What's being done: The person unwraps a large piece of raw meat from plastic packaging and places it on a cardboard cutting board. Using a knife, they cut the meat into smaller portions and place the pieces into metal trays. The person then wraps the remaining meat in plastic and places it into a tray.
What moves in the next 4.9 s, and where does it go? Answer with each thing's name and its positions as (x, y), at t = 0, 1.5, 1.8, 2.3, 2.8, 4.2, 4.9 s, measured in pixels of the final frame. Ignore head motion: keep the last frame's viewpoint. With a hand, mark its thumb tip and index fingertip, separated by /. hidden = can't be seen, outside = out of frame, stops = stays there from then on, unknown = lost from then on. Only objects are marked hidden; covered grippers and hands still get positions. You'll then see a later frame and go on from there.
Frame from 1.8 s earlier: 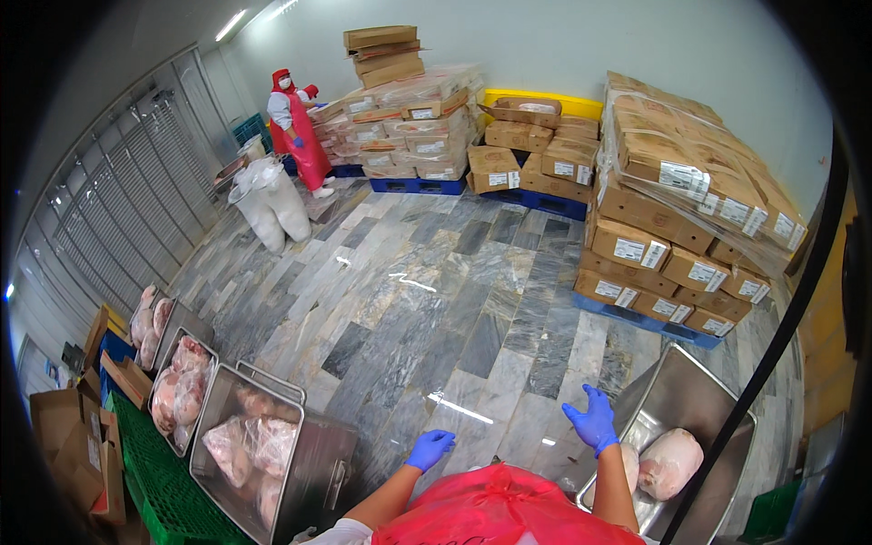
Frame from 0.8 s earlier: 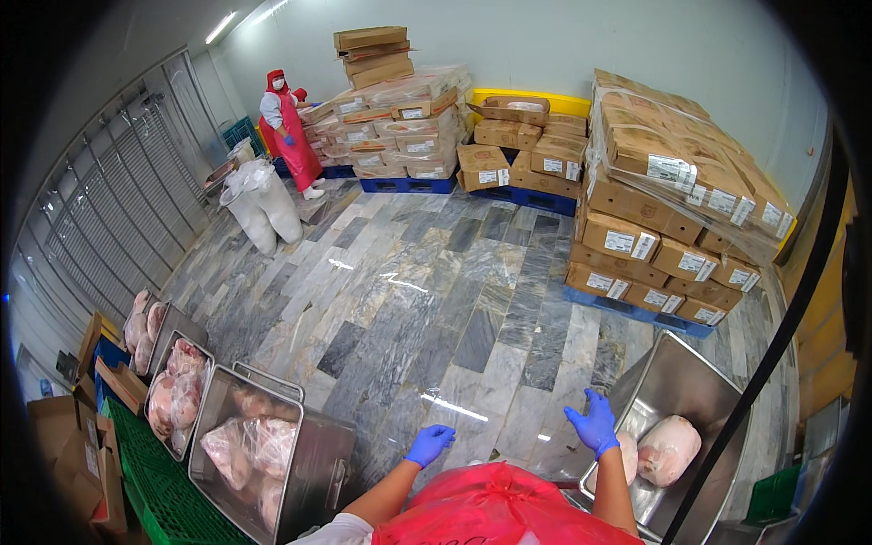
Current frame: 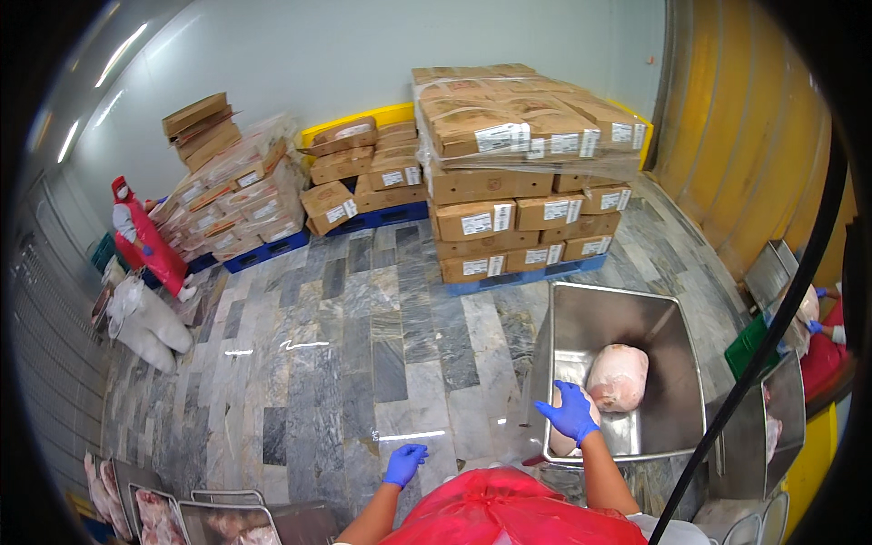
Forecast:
left hand: (422, 449)/(425, 449) outside outside outside unknown
right hand: (538, 407)/(559, 381) outside outside outside outside outside outside

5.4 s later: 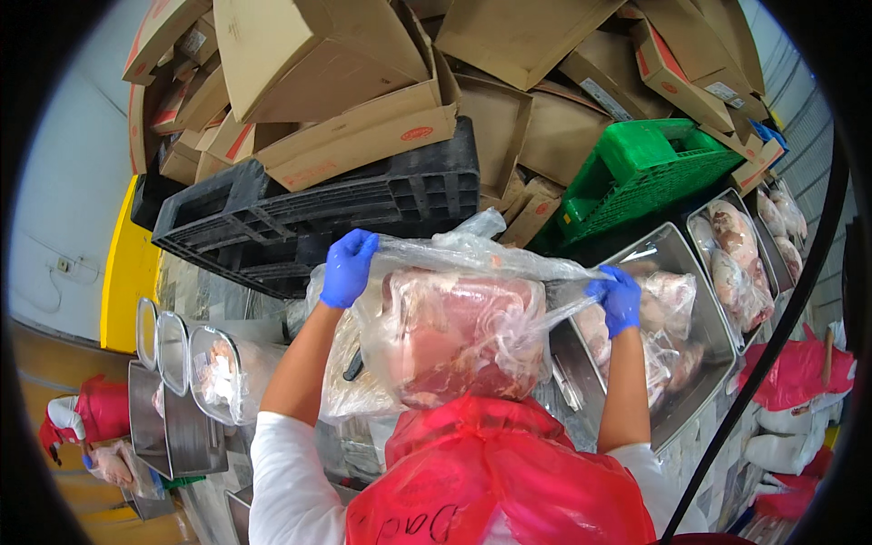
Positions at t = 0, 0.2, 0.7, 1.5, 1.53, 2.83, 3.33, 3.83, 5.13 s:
large piece of raw meat: (463, 334) (473, 336) (463, 372) (469, 368) (466, 367) (476, 361) (493, 386) (467, 371) (484, 333)
clear plastic meat wrap: (470, 286) (483, 276) (491, 261) (496, 292) (501, 289) (471, 243) (496, 243) (561, 290) (635, 420)
left hand: (375, 239)/(375, 247) (337, 226)/(343, 232) (309, 208)/(320, 219) (479, 284)/(477, 284) (479, 276)/(477, 277) (433, 164)/(438, 178) (464, 184)/(460, 160) (478, 381)/(490, 335) (482, 403)/(475, 386)
right hand: (602, 273)/(597, 261) (644, 277)/(642, 258) (702, 223)/(703, 204) (495, 331)/(517, 298) (491, 324)/(514, 297) (526, 193)/(520, 225) (590, 198)/(569, 231) (668, 198)/(635, 222) (773, 440)/(769, 436)

